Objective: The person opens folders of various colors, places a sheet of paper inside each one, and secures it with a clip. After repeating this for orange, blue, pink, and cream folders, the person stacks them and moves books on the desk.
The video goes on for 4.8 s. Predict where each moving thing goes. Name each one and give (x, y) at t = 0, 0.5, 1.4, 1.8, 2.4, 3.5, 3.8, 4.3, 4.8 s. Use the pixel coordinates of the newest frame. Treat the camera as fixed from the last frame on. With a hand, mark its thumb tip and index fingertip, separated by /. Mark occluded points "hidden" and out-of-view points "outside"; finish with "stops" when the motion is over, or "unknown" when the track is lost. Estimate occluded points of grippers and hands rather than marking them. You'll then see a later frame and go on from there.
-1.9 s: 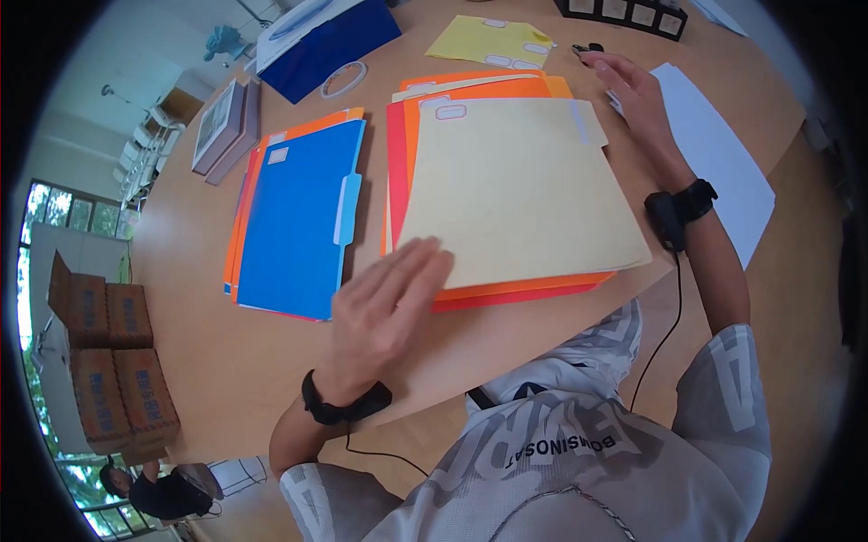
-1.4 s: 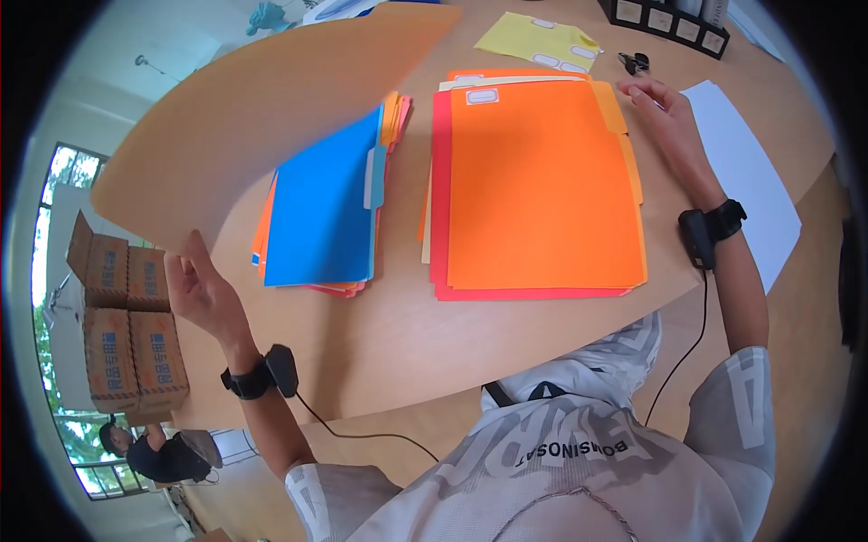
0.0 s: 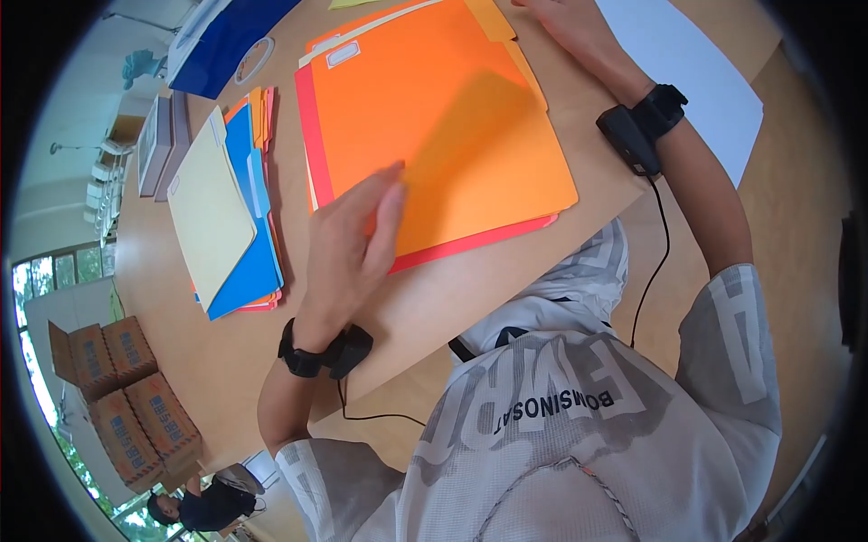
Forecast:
orange folder: (441, 135) (312, 150) (335, 143) stops
white paper sheet: (698, 75) (698, 75) (667, 47) (557, 59) (400, 121) (433, 120) stops
left hand: (419, 217)/(401, 174) (233, 251)/(249, 253) (311, 229)/(302, 214) (320, 228)/(312, 208) (326, 226)/(313, 202) (376, 235)/(346, 175) stops
right hand: outside (468, 59)/(468, 62) (630, 43)/(639, 40) (504, 31)/(540, 38) (342, 84)/(369, 70) outside outside outside outside

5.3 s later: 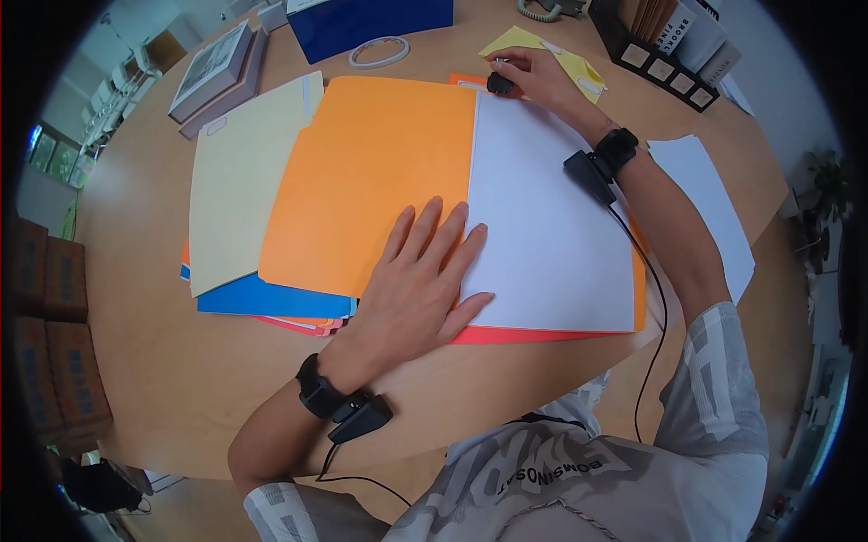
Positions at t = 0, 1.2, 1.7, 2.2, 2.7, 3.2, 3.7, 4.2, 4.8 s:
orange folder: (457, 187) (457, 187) (457, 187) (457, 187) (487, 191) (559, 209) (559, 209) (559, 209) (564, 221)
black binder clip: (500, 83) (608, 87) (621, 101) (633, 114) stops
left hand: (481, 292)/(476, 229) (481, 294)/(477, 232) (475, 291)/(472, 230) (386, 307)/(406, 254) (520, 390)/(532, 384) (501, 306)/(520, 251) (508, 316)/(523, 256) (508, 319)/(518, 253) (497, 337)/(521, 297)
right hand: (493, 61)/(489, 58) (603, 71)/(602, 62) (611, 99)/(615, 92) (559, 200)/(542, 161) (590, 183)/(577, 156) (656, 142)/(642, 130) (558, 107)/(554, 92) (523, 126)/(512, 108) (654, 106)/(628, 105)

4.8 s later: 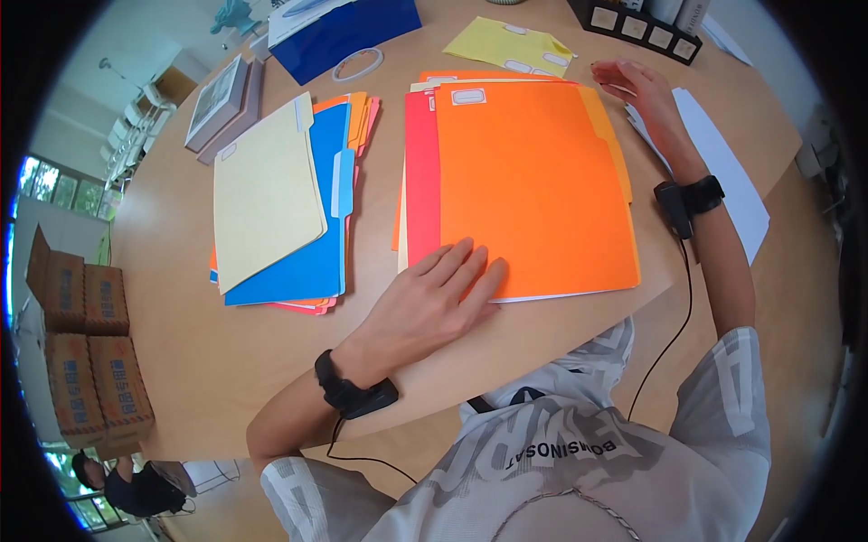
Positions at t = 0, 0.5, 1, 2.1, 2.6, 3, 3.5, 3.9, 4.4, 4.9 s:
orange folder: (536, 187) (524, 208) (294, 164) (260, 181) stops
orange folder: hidden (520, 97) (520, 97) (537, 183) (464, 164) (433, 170) stops
white paper sheet: (726, 169) (726, 169) (726, 169) (726, 169) (726, 169) (726, 169) (709, 178) (699, 178) (587, 189) (546, 191)
left hand: (481, 306)/(497, 264) (426, 301)/(448, 271) (225, 252)/(236, 234) (531, 271)/(529, 219) (432, 209)/(431, 205) (418, 294)/(409, 321) (438, 251)/(432, 254) (436, 245)/(429, 251) (444, 245)/(433, 251) (440, 242)/(420, 243)
right hand: (621, 60)/(598, 66) (628, 67)/(605, 71) (618, 75)/(598, 80) (630, 76)/(608, 85) (597, 95)/(591, 115) (573, 119)/(571, 133) (665, 145)/(674, 140) (680, 148)/(688, 154) (507, 104)/(529, 127) (493, 160)/(489, 123)

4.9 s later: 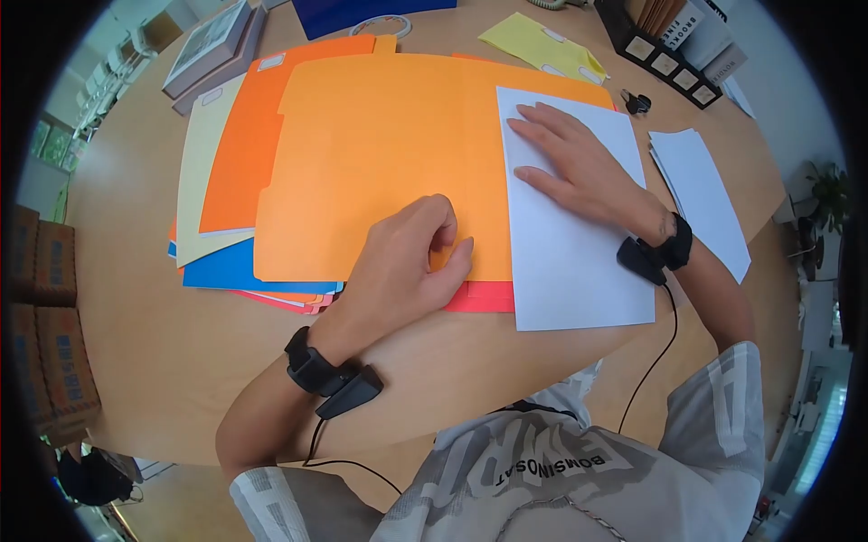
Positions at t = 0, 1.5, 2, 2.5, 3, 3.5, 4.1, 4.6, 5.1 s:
orange folder: (461, 163) (461, 163) (461, 163) (461, 163) (461, 163) (461, 163) (461, 163) (528, 164) (562, 198)
white paper sheet: (576, 210) (548, 181) (548, 181) (548, 181) (548, 181) (548, 181) (548, 181) (548, 181) hidden
black binder clip: (636, 103) (637, 94) (487, 50) (489, 53) (581, 43) (633, 92) stops
left hand: (464, 247)/(442, 245) (480, 281)/(480, 236) (483, 282)/(481, 233) (485, 282)/(482, 235) (486, 283)/(484, 235) (477, 281)/(480, 236) (349, 277)/(374, 239) (540, 344)/(569, 342) (507, 296)/(522, 226)
right hand: (523, 166)/(523, 126) (629, 91)/(634, 91) (473, 48)/(481, 45) (477, 51)/(489, 47) (574, 41)/(580, 40) (610, 81)/(622, 68) (556, 189)/(543, 144) (580, 192)/(571, 163) (624, 84)/(615, 84)

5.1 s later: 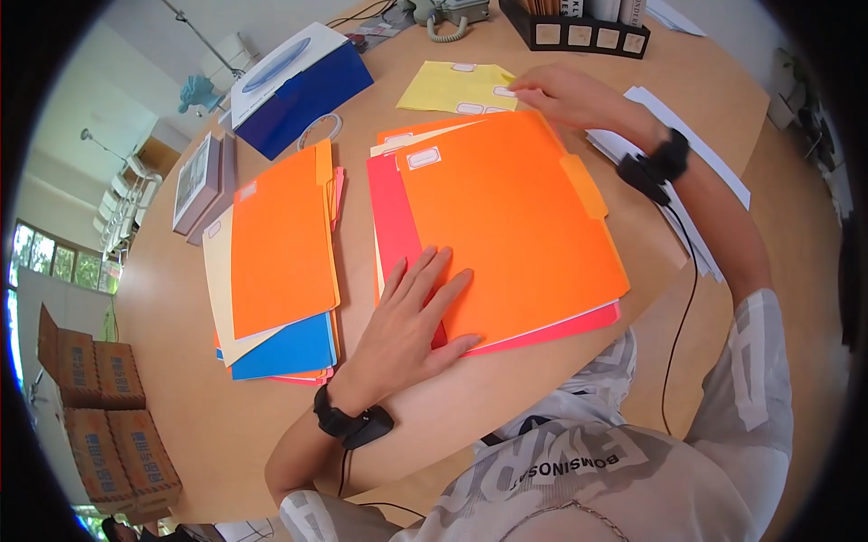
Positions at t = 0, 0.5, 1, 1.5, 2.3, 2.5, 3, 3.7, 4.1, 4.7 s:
orange folder: (513, 228) (513, 228) (514, 226) (495, 250) (277, 249) (260, 264) stops
pinkish-red folder: (393, 224) (393, 224) (393, 224) (393, 224) (393, 224) (393, 224) (500, 242) (456, 258) (396, 254) (406, 244)
left hand: (470, 338)/(464, 275) (468, 333)/(463, 269) (415, 277)/(387, 266) (414, 268)/(393, 268) (257, 260)/(247, 241) (505, 359)/(504, 287) (530, 349)/(527, 290) (398, 297)/(404, 296) (323, 367)/(337, 368) (429, 311)/(425, 260)
right hand: (521, 91)/(522, 92) (445, 149)/(441, 133) (521, 228)/(505, 194) (491, 282)/(473, 236) (549, 125)/(532, 139) (551, 130)/(534, 143) (553, 118)/(536, 138) (538, 147)/(539, 167) (536, 165)/(536, 182) (521, 100)/(517, 115)

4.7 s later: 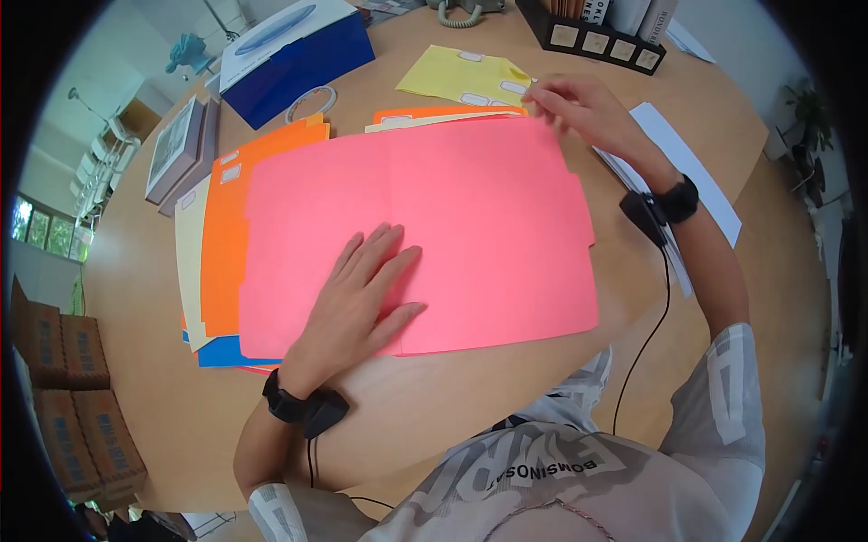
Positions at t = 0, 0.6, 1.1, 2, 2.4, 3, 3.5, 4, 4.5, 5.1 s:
white paper sheet: (692, 176) (692, 176) (663, 189) (673, 198) (506, 261) (488, 241) (489, 234) stops
black binder clip: (563, 87) (563, 87) (563, 87) (563, 87) (563, 87) (563, 87) (563, 87) (563, 81) (419, 92) (415, 106)
left hand: (415, 306)/(415, 252) (419, 311)/(419, 256) (418, 306)/(423, 253) (415, 304)/(418, 256) (408, 293)/(397, 233) (430, 315)/(423, 256) stops
right hand: (536, 96)/(527, 111) (481, 115)/(472, 97) (627, 119)/(634, 107) (650, 165)/(676, 192) (421, 187)/(456, 203) (448, 220)/(421, 177) (440, 207)/(419, 167) (552, 80)/(559, 59) (416, 86)/(421, 84) (408, 103)/(414, 95)

